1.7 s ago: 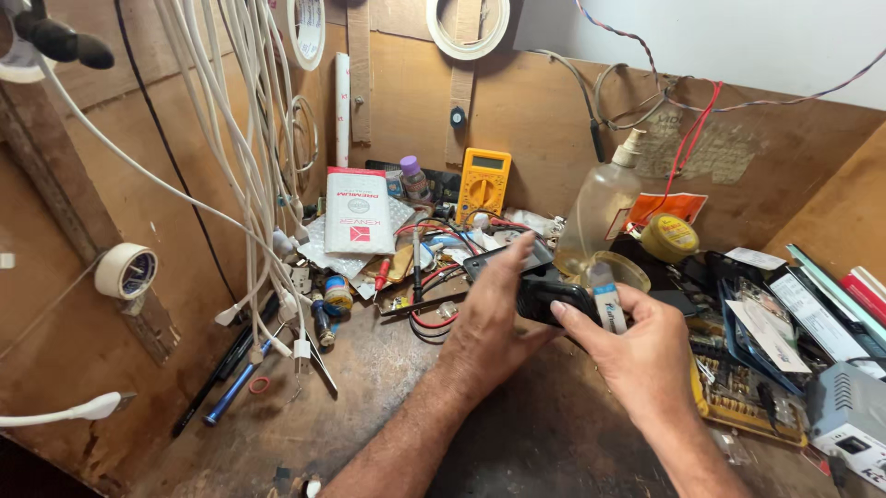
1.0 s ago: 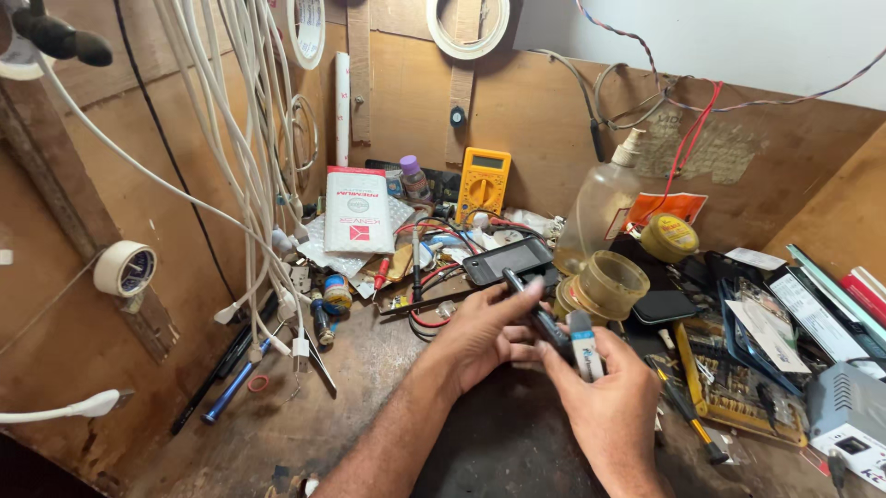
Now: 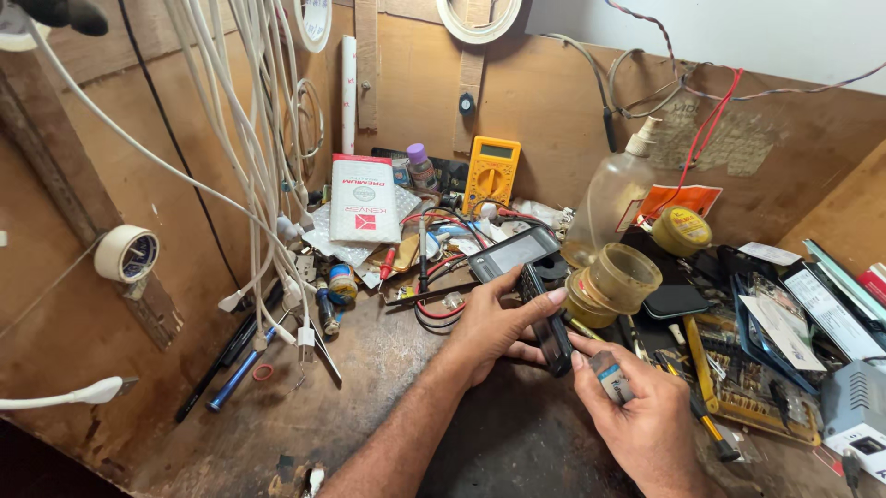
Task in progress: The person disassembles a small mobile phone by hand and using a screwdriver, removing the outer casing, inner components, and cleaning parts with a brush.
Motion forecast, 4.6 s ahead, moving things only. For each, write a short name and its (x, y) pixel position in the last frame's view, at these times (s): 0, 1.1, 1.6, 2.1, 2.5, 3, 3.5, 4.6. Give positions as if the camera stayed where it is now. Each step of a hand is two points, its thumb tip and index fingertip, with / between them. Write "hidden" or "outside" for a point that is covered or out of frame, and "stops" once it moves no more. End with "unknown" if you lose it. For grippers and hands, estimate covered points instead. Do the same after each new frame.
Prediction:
metal pry tool with blue and white label: (612, 379) (601, 326) (595, 304) (583, 294) (574, 281) (566, 277) (560, 284) (561, 257)
left hand: (558, 297)/(550, 275) (541, 282)/(540, 263) (535, 298)/(540, 270) (552, 338)/(515, 266) (549, 327)/(534, 266) (550, 326)/(551, 272) (550, 328)/(544, 265) (554, 327)/(553, 259)
right hand: (578, 362)/(579, 337) (559, 336)/(562, 327) (559, 318)/(562, 313) (553, 314)/(558, 319) (550, 303)/(556, 309) (547, 296)/(547, 283) (551, 298)/(537, 286) (542, 271)/(534, 264)

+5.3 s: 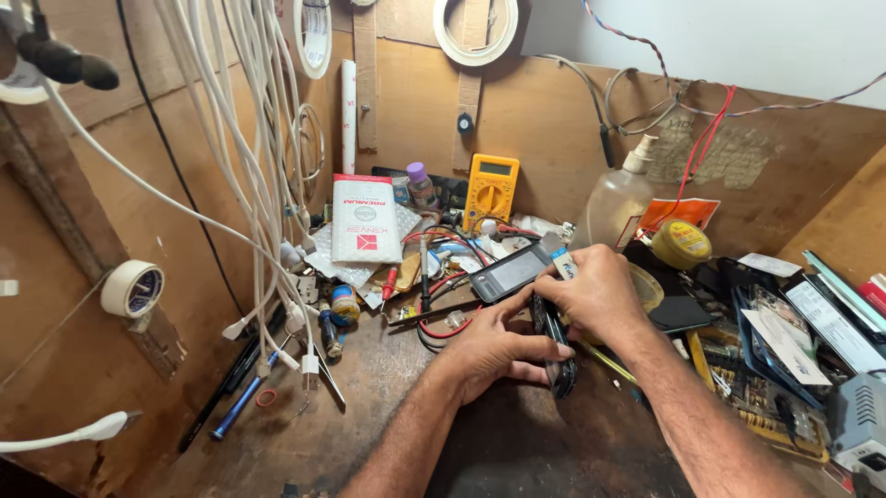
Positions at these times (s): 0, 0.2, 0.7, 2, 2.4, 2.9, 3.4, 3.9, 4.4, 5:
metal pry tool with blue and white label: (563, 263) (587, 268) (585, 297) hidden hidden hidden hidden (615, 315) (596, 353) (599, 344)
black phone front casing with keypad: (550, 343) (553, 338) (556, 330) (554, 334) (556, 337) (556, 338) (555, 335) (554, 327) (543, 313) (545, 318)
black phone rear housing: (558, 340) (562, 335) (566, 327) (565, 338) (568, 341) (568, 341) (567, 333) (562, 324) (555, 310) (561, 311)
left hand: (560, 354)/(555, 284) (565, 358)/(550, 280) (568, 337)/(535, 278) (568, 332)/(544, 277) (569, 331)/(550, 283) (565, 336)/(551, 285) (564, 336)/(536, 277) (560, 329)/(530, 275) (544, 316)/(536, 259) (546, 321)/(541, 263)
right hand: (540, 283)/(545, 286) (556, 277)/(556, 280) (577, 297)/(575, 289) (549, 292)/(550, 269) (548, 291)/(544, 273) (553, 289)/(551, 272) (559, 298)/(565, 278) (604, 291)/(606, 291) (545, 349)/(575, 320) (553, 345)/(578, 323)

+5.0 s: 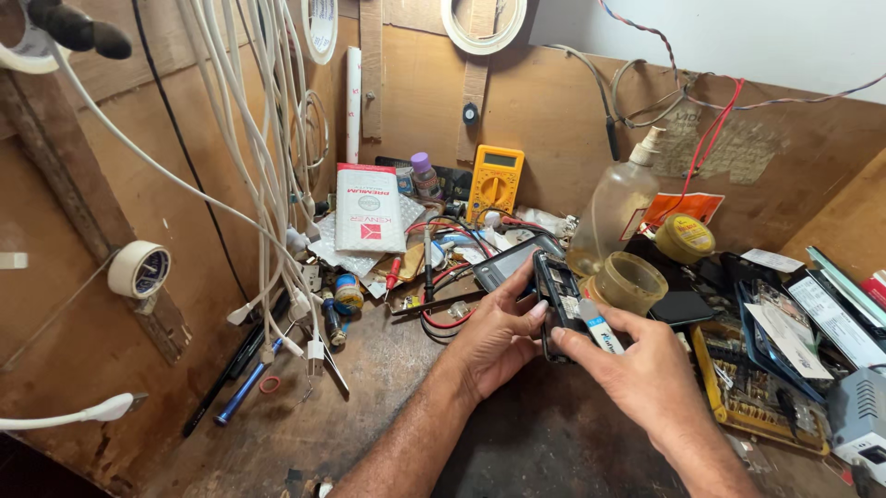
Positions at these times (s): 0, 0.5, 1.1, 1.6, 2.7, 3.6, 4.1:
metal pry tool with blue and white label: (602, 333) (618, 322) (649, 388) (636, 411) (642, 413) (628, 341) (585, 314)
black phone front casing with keypad: (548, 307) (551, 310) (539, 295) (499, 277) (489, 262) stops
phone circuit board with screen and white key pad: (568, 303) (575, 297) (599, 305) (604, 337) (598, 341) (530, 348) (522, 343)
black phone rear housing: (565, 300) (579, 296) (602, 305) (606, 338) (598, 344) (531, 351) (524, 346)
left hand: (549, 310)/(545, 253) (544, 309)/(547, 254) (524, 287)/(529, 249) (481, 272)/(480, 240) (552, 306)/(562, 288) (527, 372)/(532, 334) (520, 366)/(525, 306)
right hand: (556, 333)/(581, 313) (581, 318)/(584, 329) (646, 321)/(612, 338) (654, 347)/(599, 379) (666, 343)/(605, 400) (601, 336)/(597, 350) (562, 316)/(572, 299)

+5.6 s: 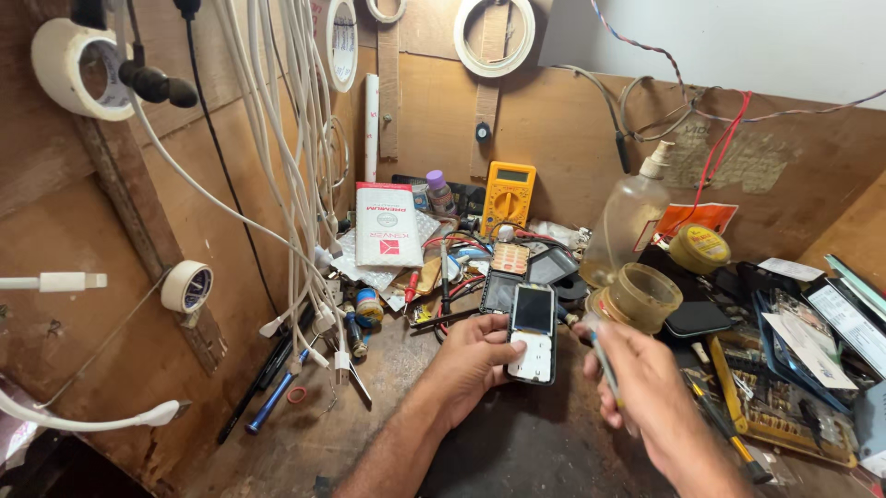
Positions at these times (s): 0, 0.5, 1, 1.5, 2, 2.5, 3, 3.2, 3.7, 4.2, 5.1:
metal pry tool with blue and white label: (605, 367) (578, 354) (581, 356) (580, 360) (592, 381) (592, 384) (577, 363) (576, 359) (581, 339) (585, 319) (594, 350)
phone circuit board with screen and white key pad: (532, 333) (530, 329) (527, 323) (527, 323) (530, 325) (531, 326) (539, 328) (538, 330) (545, 338) stops
black phone rear housing: (533, 336) (531, 332) (529, 326) (528, 326) (531, 327) (532, 329) (540, 331) (540, 333) (546, 341) stops
left hand: (524, 346)/(527, 324) (524, 346)/(520, 325) (522, 337)/(521, 324) (521, 337)/(522, 325) (520, 335)/(521, 321) (523, 339)/(521, 323) (526, 332)/(523, 314) (501, 291)/(523, 309) (507, 284)/(558, 288) (509, 286)/(550, 286) (507, 286)/(543, 290)
right hand: (598, 329)/(579, 342) (570, 348)/(576, 334) (569, 350)/(578, 335) (566, 351)/(574, 337) (579, 354)/(569, 349) (580, 356)/(571, 349) (554, 364)/(566, 360) (560, 369)/(566, 359) (591, 343)/(587, 361) (584, 321)/(586, 303) (579, 321)/(575, 311)

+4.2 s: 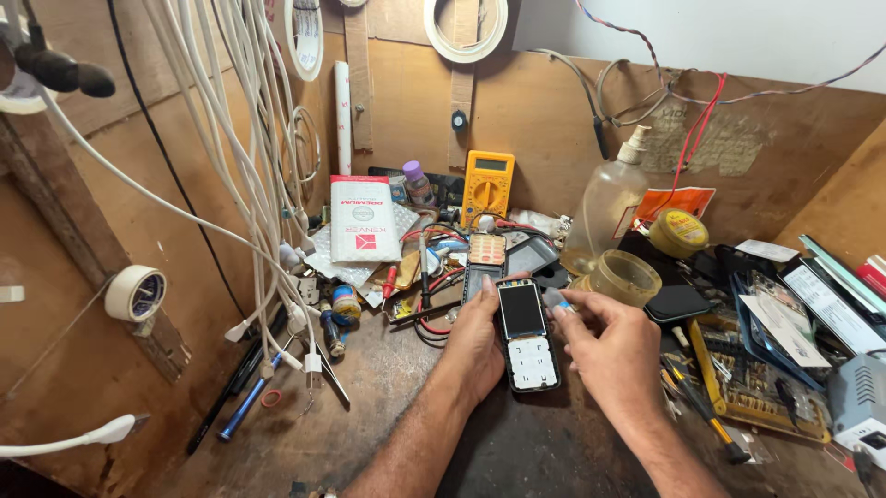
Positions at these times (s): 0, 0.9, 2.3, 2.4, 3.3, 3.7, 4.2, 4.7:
metal pry tool with blue and white label: (561, 307) (571, 338) (563, 325) (563, 322) (552, 327) (542, 337) (540, 342) hidden
phone circuit board with screen and white key pad: (526, 335) (522, 334) (516, 318) (515, 316) (522, 319) (519, 317) (519, 313) (523, 311)
black phone rear housing: (527, 338) (524, 337) (518, 320) (516, 318) (521, 321) (516, 321) (516, 317) (520, 315)
left hand: (485, 277)/(526, 275) (483, 277)/(519, 280) (481, 265)/(514, 268) (481, 264)/(515, 266) (483, 260)/(522, 268) (477, 267)/(508, 269) stops
right hand: (559, 309)/(561, 291) (554, 309)/(551, 299) (550, 299)/(547, 286) (550, 298)/(545, 286) (549, 335)/(551, 318) (542, 346)/(547, 325) (538, 354)/(543, 329) (541, 355)/(543, 331)

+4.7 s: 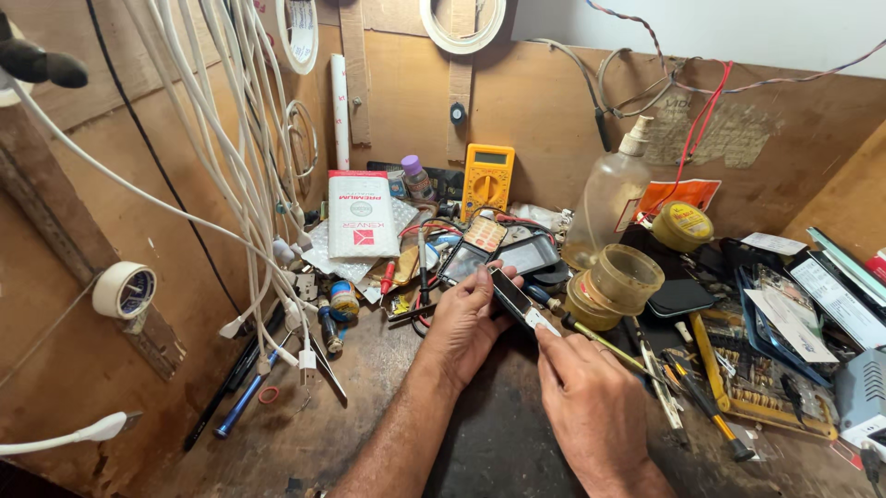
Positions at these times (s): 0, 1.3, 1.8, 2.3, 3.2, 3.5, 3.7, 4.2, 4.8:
metal pry tool with blue and white label: hidden (570, 333) (546, 342) (544, 336) (557, 367) (560, 366) (558, 363) (567, 332) (592, 330)
phone circuit board with screen and white key pad: (523, 307) (497, 307) (496, 313) (499, 314) (499, 317) (502, 315) (501, 316) (498, 313) (524, 306)
black phone rear housing: (521, 311) (497, 310) (496, 316) (499, 317) (513, 316) (516, 315) (517, 316) (515, 310) (542, 295)
left hand: (482, 269)/(502, 263) (445, 263)/(475, 246) (446, 261)/(480, 246) (450, 261)/(487, 251) (467, 261)/(500, 259) (529, 282)/(501, 261) (533, 303)/(501, 261) (516, 288)/(498, 254) (524, 289)/(534, 270)
right hand: (541, 353)/(543, 328) (571, 341)/(574, 321) (548, 346)/(550, 323) (549, 338)/(550, 320) (544, 343)/(533, 332) (546, 341)/(538, 332) (546, 338)/(536, 326) (532, 338)/(530, 338) (552, 325)/(556, 325)

